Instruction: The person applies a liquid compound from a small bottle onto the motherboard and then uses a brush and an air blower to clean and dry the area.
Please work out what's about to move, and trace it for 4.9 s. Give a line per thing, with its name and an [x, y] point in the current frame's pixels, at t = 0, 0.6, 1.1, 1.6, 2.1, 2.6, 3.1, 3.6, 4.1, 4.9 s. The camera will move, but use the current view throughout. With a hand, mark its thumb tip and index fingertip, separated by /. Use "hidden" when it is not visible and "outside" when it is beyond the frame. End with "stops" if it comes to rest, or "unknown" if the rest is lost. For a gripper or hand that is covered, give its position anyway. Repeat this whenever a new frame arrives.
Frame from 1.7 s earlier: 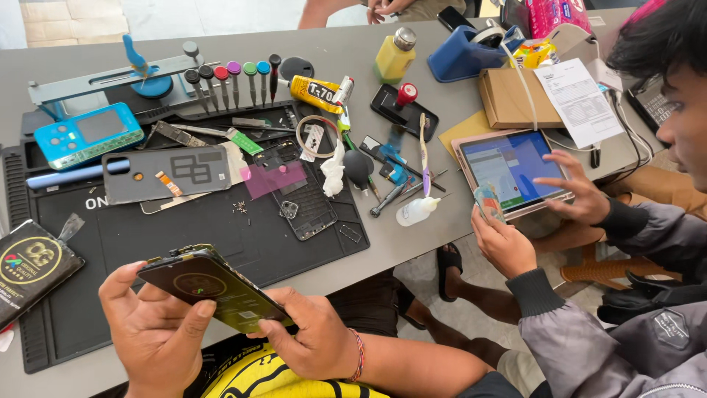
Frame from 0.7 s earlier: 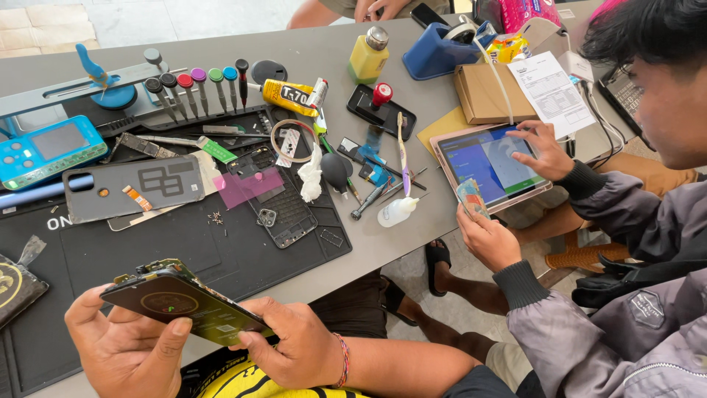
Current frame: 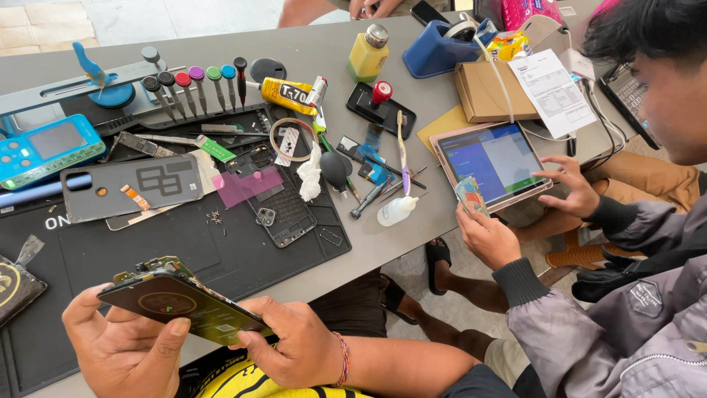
left hand: [184, 328]/[106, 302] [183, 326]/[110, 301] [181, 328]/[105, 304] [181, 329]/[110, 301] [184, 329]/[122, 296] [186, 329]/[124, 299] [188, 328]/[124, 296] stops

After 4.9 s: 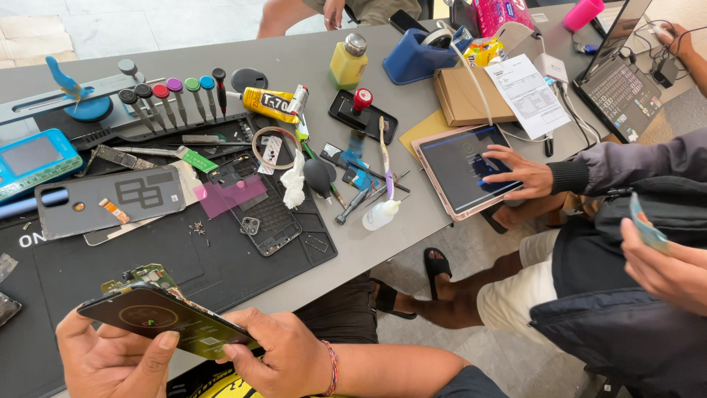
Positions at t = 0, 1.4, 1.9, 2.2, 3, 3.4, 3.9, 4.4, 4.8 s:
disassembled smartphone with exposed motherboard: [164, 314] hidden hidden [152, 314] [179, 350] [172, 360] [158, 369] [180, 348] [167, 352]
right hand: [232, 353]/[218, 328] [383, 232]/[377, 211] [383, 231]/[380, 210] [382, 235]/[378, 212] [253, 386]/[240, 364] outside/[224, 383] [253, 339]/[247, 315] [356, 258]/[350, 249] [463, 199]/[459, 201]

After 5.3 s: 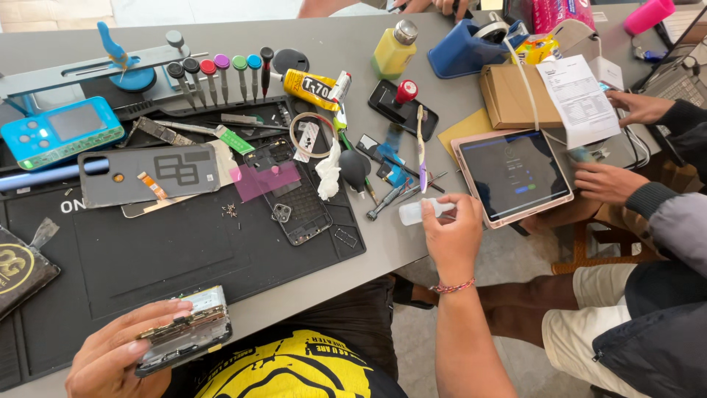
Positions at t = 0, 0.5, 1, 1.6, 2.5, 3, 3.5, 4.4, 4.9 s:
disassembled smartphone with exposed motherboard: [184, 329] [181, 324] [180, 324] [150, 299] [190, 317] [223, 333] [193, 358] outside outside
small clear needle-tip squeeze bottle: [422, 211] [448, 146] stops
metal tweezers with ribbed greenish grip: [416, 188] [416, 188] [416, 188] [416, 188] [418, 191] [419, 248] [331, 277] [311, 385] [278, 394]
left hand: [176, 356]/[145, 341] [170, 337]/[144, 333] [170, 331]/[141, 343] [160, 311]/[94, 305] [184, 331]/[160, 329] [196, 359]/[195, 358] [157, 361]/[157, 359] outside/[220, 376] [204, 395]/[217, 373]
right hand: [426, 209]/[438, 206] [472, 154]/[462, 158] [463, 157]/[454, 159] [467, 190]/[462, 188] [443, 195]/[433, 192] [430, 255]/[438, 249] [334, 290]/[335, 287] outside outside

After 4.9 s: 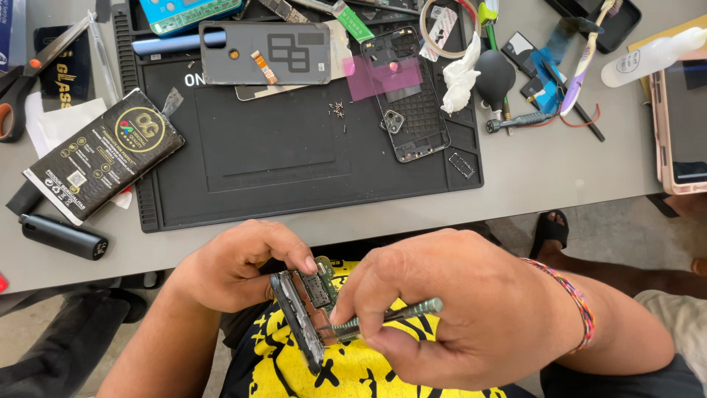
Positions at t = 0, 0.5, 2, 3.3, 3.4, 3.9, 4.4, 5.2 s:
disassembled smartphone with exposed motherboard: [307, 312] [304, 307] [303, 303] [304, 302] [303, 302] [306, 302] [312, 300] [318, 297]
right hand: [378, 337]/[379, 343] [377, 337]/[378, 341] [376, 331]/[374, 336] [376, 328]/[378, 337] [376, 328]/[378, 336] [377, 326]/[381, 335] [380, 326]/[379, 329] [367, 325]/[390, 317]

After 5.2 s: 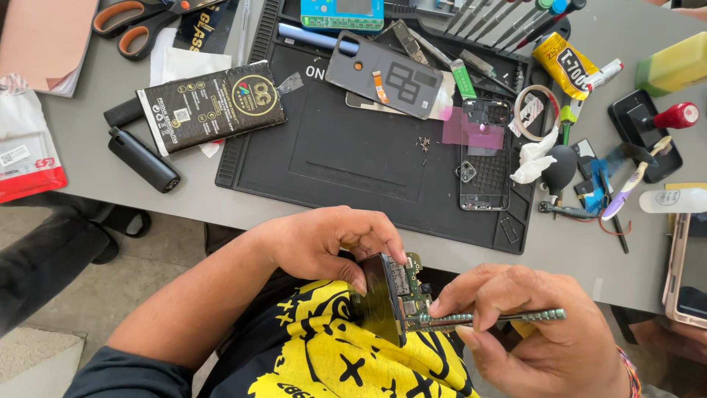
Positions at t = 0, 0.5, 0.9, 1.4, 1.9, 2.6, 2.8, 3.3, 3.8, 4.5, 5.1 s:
disassembled smartphone with exposed motherboard: [392, 296] [391, 295] [392, 293] [393, 293] [391, 294] [392, 292] [394, 292] [393, 293] [391, 294] [368, 297] [369, 297]
left hand: [370, 294]/[400, 265] [369, 293]/[400, 264] [370, 293]/[400, 263] [371, 292]/[399, 264] [369, 293]/[400, 264] [371, 290]/[396, 266] [375, 290]/[396, 268] [376, 287]/[398, 266] [375, 285]/[398, 265] [361, 277]/[379, 261] [362, 278]/[380, 261]
right hand: [464, 332]/[485, 332] [466, 336]/[483, 330] [468, 334]/[483, 329] [467, 331]/[482, 326] [468, 331]/[479, 327] [476, 329]/[497, 290] [470, 330]/[480, 329] [480, 336]/[481, 336] [486, 336]/[492, 342] stops

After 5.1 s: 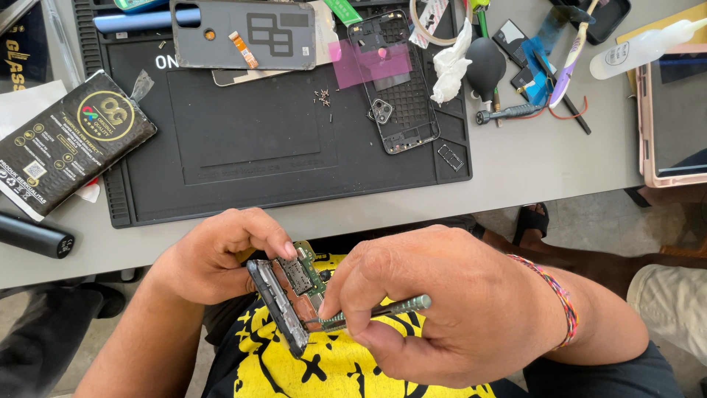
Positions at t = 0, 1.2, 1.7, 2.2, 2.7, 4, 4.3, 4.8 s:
disassembled smartphone with exposed motherboard: [288, 298] [289, 298] [289, 295] [295, 291] [295, 290] [297, 292] [302, 292] [295, 293]
metal tweezers with ribbed greenish grip: [368, 313] [365, 312] [367, 309] [371, 303] [368, 303] [368, 311] [375, 310] [388, 297]
left hand: [278, 280]/[288, 257] [278, 281]/[289, 256] [276, 280]/[288, 254] [276, 279]/[292, 251] [272, 286]/[294, 256] [274, 296]/[294, 262] [273, 300]/[302, 256] [277, 302]/[304, 251]
right hand: [367, 328]/[369, 339] [363, 327]/[364, 335] [366, 325]/[364, 335] [372, 321]/[370, 328] [365, 317]/[368, 328] [362, 327]/[368, 332] [359, 327]/[378, 324] [373, 311]/[392, 304]

